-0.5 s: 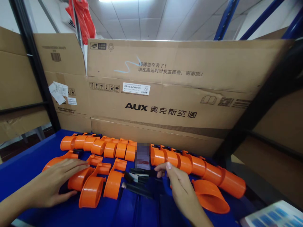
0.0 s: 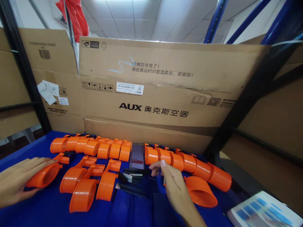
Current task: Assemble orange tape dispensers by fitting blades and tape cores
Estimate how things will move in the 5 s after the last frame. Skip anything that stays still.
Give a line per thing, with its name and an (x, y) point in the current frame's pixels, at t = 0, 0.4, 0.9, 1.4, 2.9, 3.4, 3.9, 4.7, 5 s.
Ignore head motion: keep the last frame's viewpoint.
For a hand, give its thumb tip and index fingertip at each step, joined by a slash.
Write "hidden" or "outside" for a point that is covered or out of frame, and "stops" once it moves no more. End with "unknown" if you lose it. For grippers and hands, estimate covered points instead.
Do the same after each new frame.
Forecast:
orange tape dispenser: (75, 173) (104, 179) (154, 189) (146, 191) hidden (130, 196) (144, 198) (138, 197) (137, 196)
blue plastic side clip: hidden hidden (160, 159) (153, 162) hidden (145, 161) (151, 168) (146, 163) (146, 164)
black plastic blade cover: (95, 153) (119, 153) (154, 152) (147, 155) hidden (139, 155) (143, 163) (139, 160) (139, 161)
serrated metal blade: hidden hidden (154, 149) (147, 151) hidden (139, 152) (143, 159) (140, 156) (139, 157)
right hand: (161, 160)/(150, 168) (157, 161)/(148, 166) (154, 160)/(150, 156) (151, 165)/(145, 166) (152, 181)/(150, 180) (150, 173)/(149, 179) (153, 171)/(150, 160) (151, 172)/(146, 155) (152, 173)/(146, 156)

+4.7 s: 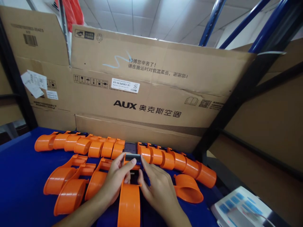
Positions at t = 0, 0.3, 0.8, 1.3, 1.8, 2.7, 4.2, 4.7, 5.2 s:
orange tape dispenser: (129, 197) (129, 197) (127, 196) (130, 200) (127, 200) (128, 201) (130, 201) stops
blue plastic side clip: (139, 162) (139, 163) (137, 162) (142, 170) (154, 168) hidden hidden hidden hidden
black plastic blade cover: (132, 158) (132, 160) (130, 159) (133, 164) (132, 163) (133, 162) (133, 165) (135, 167) (137, 168)
serrated metal blade: (133, 155) (132, 156) (131, 155) (134, 159) (132, 157) (133, 157) (134, 159) (135, 161) (135, 162)
left hand: (136, 158)/(133, 158) (136, 158)/(134, 159) (136, 157)/(133, 158) (137, 161)/(135, 162) (135, 160)/(130, 162) (135, 162)/(132, 163) (137, 163)/(134, 163) (138, 167)/(137, 163) (140, 168)/(139, 164)
right hand: (143, 171)/(139, 154) (144, 171)/(139, 155) (142, 171)/(137, 157) (143, 172)/(139, 163) (152, 166)/(150, 168) (154, 183)/(147, 176) (147, 168)/(152, 175) (145, 170)/(154, 174) (143, 173)/(141, 165)

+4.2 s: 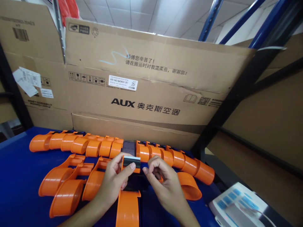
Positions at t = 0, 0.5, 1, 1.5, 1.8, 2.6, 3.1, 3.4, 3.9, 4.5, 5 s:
orange tape dispenser: (128, 201) (129, 201) (130, 202) (125, 199) (126, 201) (129, 201) (132, 204) (131, 203) (125, 200) (129, 202) (135, 202)
black plastic blade cover: (132, 163) (133, 166) (135, 167) (151, 164) hidden hidden hidden hidden hidden hidden hidden
serrated metal blade: (132, 158) (134, 160) (133, 160) (127, 155) (128, 157) (132, 159) (138, 165) (139, 163) (148, 159) hidden hidden
left hand: (135, 162)/(133, 162) (137, 166)/(135, 161) (138, 166)/(137, 163) (128, 158)/(127, 158) (129, 161)/(128, 159) (134, 163)/(132, 160) (141, 169)/(135, 164) (140, 169)/(135, 162) (130, 157)/(127, 157) (136, 164)/(132, 159) (140, 169)/(137, 156)
right hand: (145, 166)/(151, 173) (143, 169)/(152, 173) (142, 172)/(139, 164) (150, 164)/(148, 160) (140, 167)/(137, 163) (142, 166)/(138, 164) (139, 167)/(138, 166) (141, 165)/(140, 163) (151, 158)/(149, 158) (145, 161)/(141, 160) (142, 164)/(141, 167)

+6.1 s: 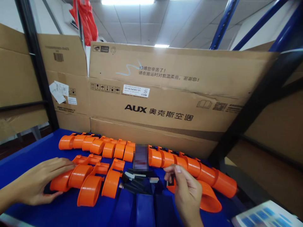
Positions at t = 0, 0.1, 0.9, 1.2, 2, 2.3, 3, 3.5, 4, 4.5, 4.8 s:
orange tape dispenser: (62, 180) (66, 182) (68, 179) stops
orange tape dispenser: (88, 144) (88, 144) (88, 144) (92, 133) (157, 188) (154, 194) (141, 198) (137, 206) (140, 206) (149, 206) (146, 205)
blue plastic side clip: hidden hidden hidden (100, 126) (164, 159) (162, 162) (152, 157) (153, 170) (153, 174) (156, 174) (156, 175)
black plastic blade cover: hidden hidden hidden hidden (158, 152) (156, 154) (144, 154) (146, 163) (147, 166) stops
serrated metal blade: hidden hidden hidden hidden (158, 148) (156, 151) (151, 155) (147, 158) (148, 162) stops
left hand: (59, 182)/(76, 170) (60, 181)/(76, 167) (86, 149)/(98, 136) (91, 137)/(100, 122) (162, 207)/(166, 169) (152, 163)/(150, 148) (139, 158)/(140, 153) (143, 164)/(142, 156) (146, 166)/(144, 160) (152, 170)/(150, 165) (153, 171)/(149, 166)
right hand: (176, 167)/(166, 171) (176, 167)/(166, 171) (179, 165)/(168, 171) (178, 166)/(166, 170) (162, 162)/(158, 160) (160, 164)/(154, 162) (152, 171)/(150, 170) (171, 188)/(170, 191) (166, 172)/(166, 176) (157, 175)/(154, 164) (156, 177)/(152, 167)

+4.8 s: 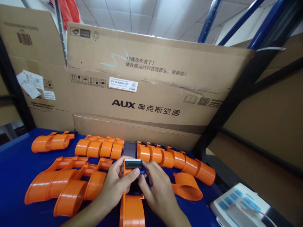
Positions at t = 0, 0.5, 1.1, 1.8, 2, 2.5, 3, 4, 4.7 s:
orange tape dispenser: (132, 203) (129, 199) (125, 199) (121, 203) (120, 203) (121, 204) (122, 204) (120, 200) (122, 202)
blue plastic side clip: (142, 172) (137, 165) (137, 166) (151, 168) (151, 163) hidden hidden hidden hidden
black plastic blade cover: (133, 165) (129, 161) (130, 161) (130, 163) (128, 163) (128, 164) (129, 164) (141, 160) hidden
serrated metal blade: (133, 160) (130, 157) (130, 157) (129, 158) (128, 158) (128, 158) (129, 158) (120, 154) (125, 158)
left hand: (139, 167)/(136, 162) (135, 161)/(133, 161) (134, 161)/(131, 162) (131, 160)/(130, 162) (130, 159)/(127, 162) (131, 161)/(128, 162) (131, 160)/(127, 163) (120, 154)/(123, 160) (125, 160)/(127, 164)
right hand: (142, 173)/(139, 163) (142, 173)/(135, 157) (141, 174)/(137, 156) (152, 168)/(144, 161) (152, 162)/(148, 162) (143, 171)/(137, 168) (146, 174)/(139, 172) (146, 165)/(143, 155) (127, 168)/(126, 174)

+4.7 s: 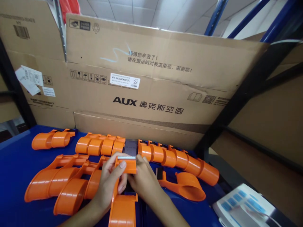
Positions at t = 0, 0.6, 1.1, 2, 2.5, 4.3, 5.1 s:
orange tape dispenser: (123, 203) (127, 202) (128, 201) (124, 202) (129, 204) (71, 142) (71, 142)
orange tape dispenser: (61, 139) (61, 139) (61, 139) (61, 139) (61, 139) (58, 140) (118, 181)
serrated metal blade: (126, 158) (131, 160) (139, 159) (143, 175) hidden hidden hidden
left hand: (126, 160)/(128, 164) (132, 160)/(131, 160) (133, 160)/(130, 160) (130, 159)/(128, 159) (136, 164)/(133, 160) (58, 142)/(68, 129) (110, 186)/(129, 162)
right hand: (128, 167)/(126, 173) (142, 157)/(137, 156) (140, 160)/(138, 159) (148, 173)/(141, 172) (140, 166)/(138, 174) (159, 155)/(150, 163) (148, 159)/(145, 147)

